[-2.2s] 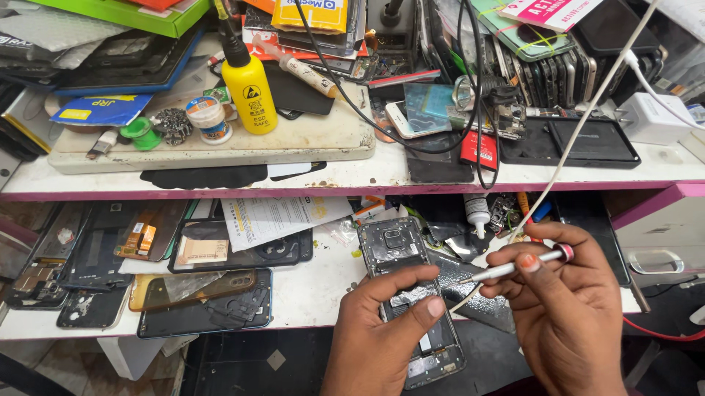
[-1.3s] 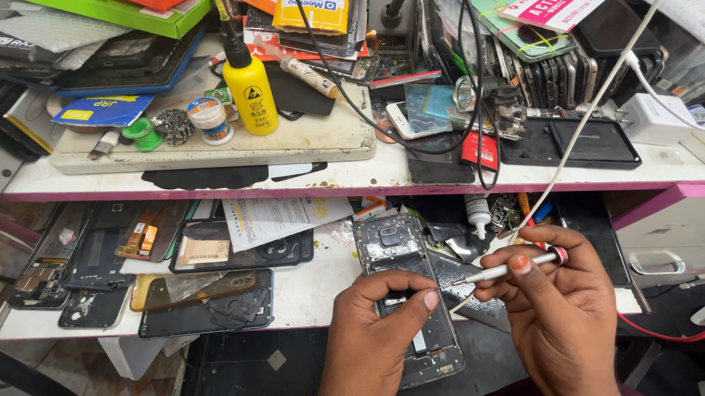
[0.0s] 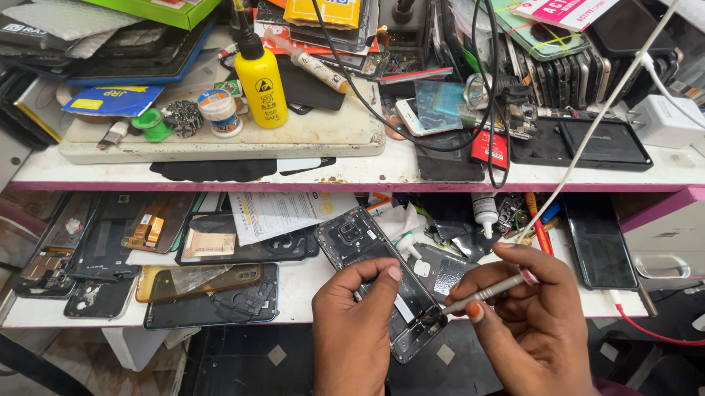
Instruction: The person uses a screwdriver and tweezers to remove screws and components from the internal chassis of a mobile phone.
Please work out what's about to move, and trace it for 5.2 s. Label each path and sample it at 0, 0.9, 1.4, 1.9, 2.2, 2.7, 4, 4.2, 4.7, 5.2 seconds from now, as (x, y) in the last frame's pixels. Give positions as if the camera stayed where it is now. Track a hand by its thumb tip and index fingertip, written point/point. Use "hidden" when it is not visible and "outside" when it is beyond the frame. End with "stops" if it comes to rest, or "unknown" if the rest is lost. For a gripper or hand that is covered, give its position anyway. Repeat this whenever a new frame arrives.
opened black phone chassis: (382, 286) (376, 286) (377, 287) (373, 288) (371, 286) (372, 285) (403, 288) (402, 289) (399, 284) (380, 270)
silver precision screwdriver with red cap: (487, 294) (471, 295) (474, 294) (466, 296) (468, 292) (470, 289) (498, 268) (499, 268) (502, 270) (483, 300)
left hand: (396, 270)/(400, 266) (391, 274)/(394, 270) (392, 273)/(392, 271) (388, 278)/(392, 276) (387, 277)/(391, 273) (388, 275)/(392, 272) (428, 295)/(429, 285) (426, 294)/(426, 285) (428, 287)/(420, 263) (368, 254)/(385, 235)
right hand: (476, 304)/(504, 249) (457, 310)/(468, 266) (452, 309)/(463, 273) (445, 312)/(462, 293) (448, 308)/(462, 284) (442, 310)/(452, 272) (496, 266)/(520, 232) (493, 266)/(518, 234) (487, 284)/(527, 226) (469, 318)/(498, 247)

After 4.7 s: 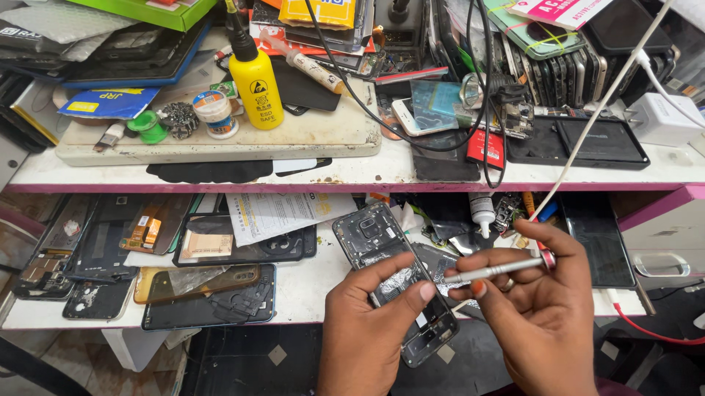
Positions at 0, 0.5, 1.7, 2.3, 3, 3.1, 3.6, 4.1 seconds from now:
opened black phone chassis: (395, 284) (377, 270) (365, 270) (364, 270) (367, 268) (364, 270) (349, 268) (333, 268)
silver precision screwdriver with red cap: (498, 270) (479, 299) (451, 304) (452, 302) (453, 301) (445, 303) (522, 257) (502, 264)
left hand: (425, 286)/(417, 262) (364, 253)/(382, 234) (390, 305)/(365, 236) (390, 302)/(363, 235) (389, 304)/(362, 240) (387, 303)/(361, 240) (362, 277)/(355, 233) (336, 266)/(344, 244)
right hand: (484, 283)/(523, 225) (465, 318)/(494, 246) (439, 317)/(449, 293) (433, 315)/(446, 286) (429, 322)/(438, 283) (428, 322)/(433, 283) (513, 254)/(528, 224) (495, 270)/(497, 236)

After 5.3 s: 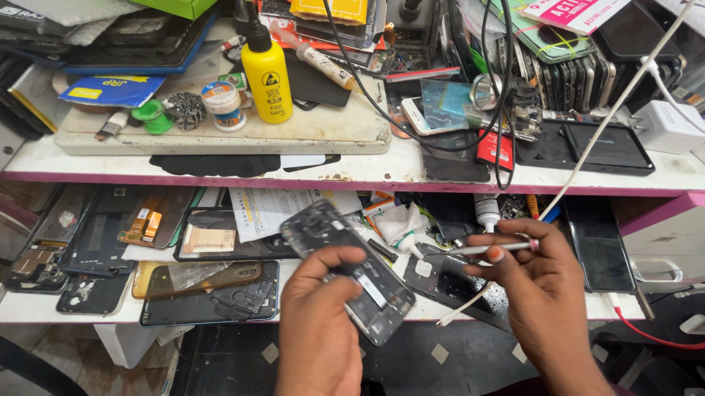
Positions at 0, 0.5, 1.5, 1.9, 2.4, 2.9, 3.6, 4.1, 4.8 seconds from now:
opened black phone chassis: (347, 272) (440, 299) (367, 283) (368, 284) (350, 277) (354, 277) (361, 268) (362, 278) (366, 302)
silver precision screwdriver with red cap: (485, 249) (516, 241) (495, 234) (551, 239) (549, 247) (547, 253) stops
dark phone back cover: (457, 284) (457, 284) (457, 284) (457, 284) (457, 284) (454, 283) (482, 260) (457, 295) (471, 298)
white charging cable: (593, 137) (593, 137) (597, 144) (599, 141) (599, 138) (599, 138) (654, 149) stops
left hand: (356, 284)/(359, 255) (425, 329)/(404, 208) (362, 293)/(348, 205) (360, 291)/(348, 213) (340, 276)/(336, 218) (343, 267)/(336, 218) (343, 267)/(337, 217) (344, 276)/(331, 220) (348, 294)/(339, 239)
right hand: (496, 247)/(502, 223) (478, 241)/(474, 222) (444, 231)/(568, 204) (486, 231)/(562, 195) (523, 295)/(529, 289) (488, 351)/(494, 273) (532, 271)/(534, 248) (477, 344)/(492, 314) outside

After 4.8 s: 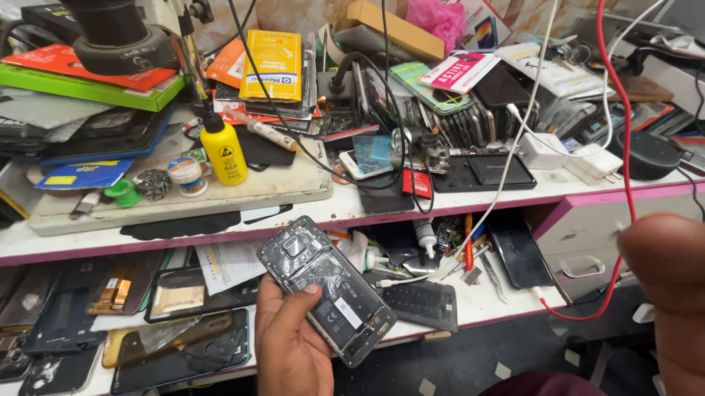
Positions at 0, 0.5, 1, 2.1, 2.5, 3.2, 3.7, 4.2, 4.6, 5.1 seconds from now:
opened black phone chassis: (326, 291) (329, 285) (339, 288) (305, 267) (300, 272) (356, 284) (370, 290) (360, 288) (376, 275) (407, 271)
silver curved tweezers: (492, 275) (492, 275) (492, 275) (492, 275) (492, 275) (486, 265) (496, 260) (510, 252) (519, 250) (515, 257)
left hand: (310, 284)/(303, 247) (315, 281)/(309, 240) (330, 286)/(319, 242) (288, 262)/(284, 226) (281, 266)/(276, 234) (349, 280)/(345, 247) (364, 280)/(361, 250) (362, 279)/(353, 267) (352, 290)/(325, 249) (355, 280)/(387, 249)
right hand: (569, 172)/(591, 152) (594, 153)/(611, 140) (612, 189)/(623, 179) (594, 241)/(595, 237) (497, 286)/(506, 279) (481, 291)/(489, 293) (519, 245)/(532, 247) (483, 247)/(484, 236) (498, 243)/(495, 233) (487, 249)/(487, 233)

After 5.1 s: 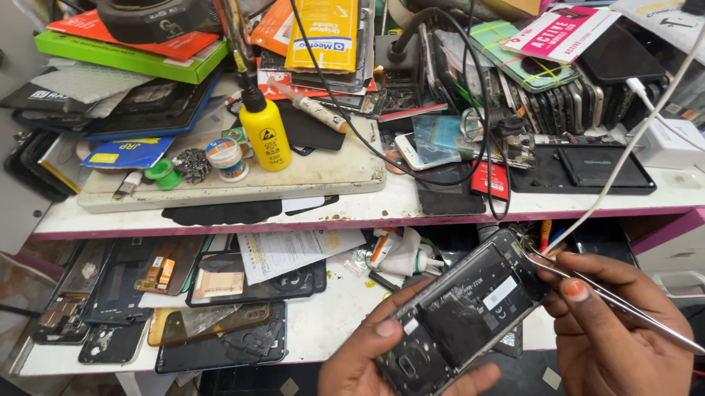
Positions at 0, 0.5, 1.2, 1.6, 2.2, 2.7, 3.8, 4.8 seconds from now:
opened black phone chassis: (460, 317) (476, 323) (470, 344) (432, 351) (437, 360) (438, 361) (426, 361) (421, 343)
silver curved tweezers: (617, 301) (605, 302) (570, 324) (559, 305) (526, 324) (520, 338) (504, 325) (481, 359)
left hand: (393, 329)/(433, 281) (425, 345)/(468, 277) (447, 307)/(485, 292) (373, 300)/(439, 280) (385, 303)/(439, 285) (395, 312)/(441, 292) (379, 320)/(423, 296) (380, 305)/(431, 292)
right hand: (571, 285)/(570, 261) (550, 284)/(551, 264) (516, 307)/(513, 287) (511, 303)/(521, 283) (479, 319)/(489, 314) (468, 336)/(476, 330) (451, 335)/(449, 330) (433, 346)/(444, 338)

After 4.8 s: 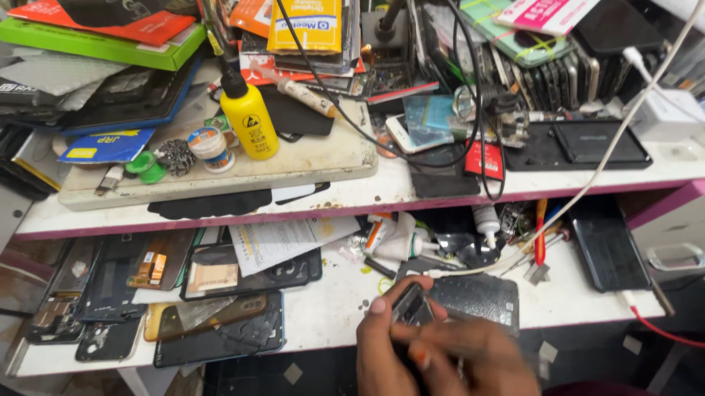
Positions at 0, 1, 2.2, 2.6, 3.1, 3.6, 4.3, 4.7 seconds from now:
opened black phone chassis: (414, 330) (406, 348) (395, 344) (397, 345) (402, 349) (395, 349) (385, 345) (389, 342)
silver curved tweezers: (474, 346) (498, 329) (482, 320) hidden hidden hidden hidden (457, 352)
left hand: (372, 294)/(423, 278) (393, 289)/(438, 297) (380, 292)/(421, 295) (392, 291)/(432, 292) (397, 293)/(434, 296) (389, 288)/(423, 292) (379, 281)/(418, 282) (382, 280)/(416, 280)
right hand: (427, 333)/(438, 324) (449, 316)/(446, 313) (435, 334)/(435, 323) (438, 327)/(435, 323) (443, 321)/(443, 317) (427, 311)/(426, 302) (419, 335)/(428, 330) (407, 356)/(409, 346)

